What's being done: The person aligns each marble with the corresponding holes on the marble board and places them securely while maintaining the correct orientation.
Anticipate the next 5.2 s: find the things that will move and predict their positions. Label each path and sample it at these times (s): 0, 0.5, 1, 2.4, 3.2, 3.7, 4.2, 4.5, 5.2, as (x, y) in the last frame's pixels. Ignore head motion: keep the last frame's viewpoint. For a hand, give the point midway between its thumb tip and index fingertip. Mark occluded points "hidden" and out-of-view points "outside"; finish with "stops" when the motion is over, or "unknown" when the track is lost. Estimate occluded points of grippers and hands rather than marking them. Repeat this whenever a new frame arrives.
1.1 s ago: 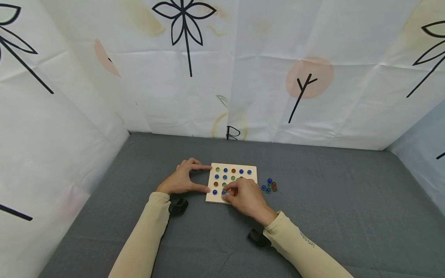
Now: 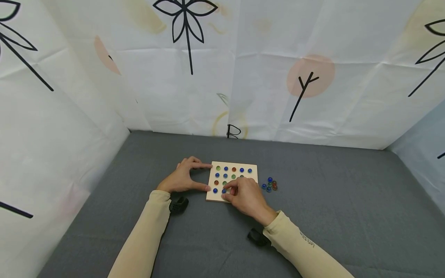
blue glass marble: (268, 189) (268, 189) (268, 189) (268, 189) (268, 189) (269, 192) (268, 190) (265, 188) (254, 177)
right hand: (221, 194) (222, 194) (229, 193) (266, 192) (268, 192) (268, 195) (268, 193) (265, 191) (253, 180)

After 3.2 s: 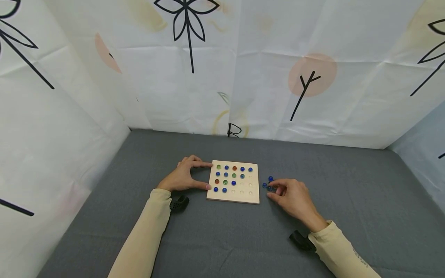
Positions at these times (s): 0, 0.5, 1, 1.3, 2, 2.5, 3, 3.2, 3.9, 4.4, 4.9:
blue glass marble: (269, 188) (269, 191) (268, 189) (266, 187) (254, 176) (251, 173) stops
right hand: (269, 192) (268, 194) (268, 192) (265, 190) (253, 179) (251, 176) (251, 179) (251, 179) (250, 178) (251, 178) (255, 175)

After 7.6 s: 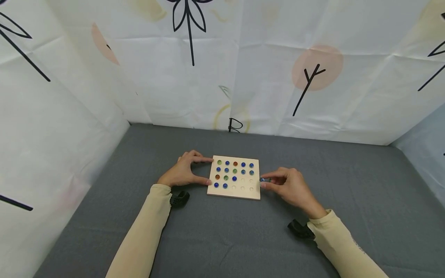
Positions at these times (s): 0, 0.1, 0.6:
blue glass marble: (262, 180) (261, 180) (252, 179)
right hand: (261, 183) (260, 183) (251, 183)

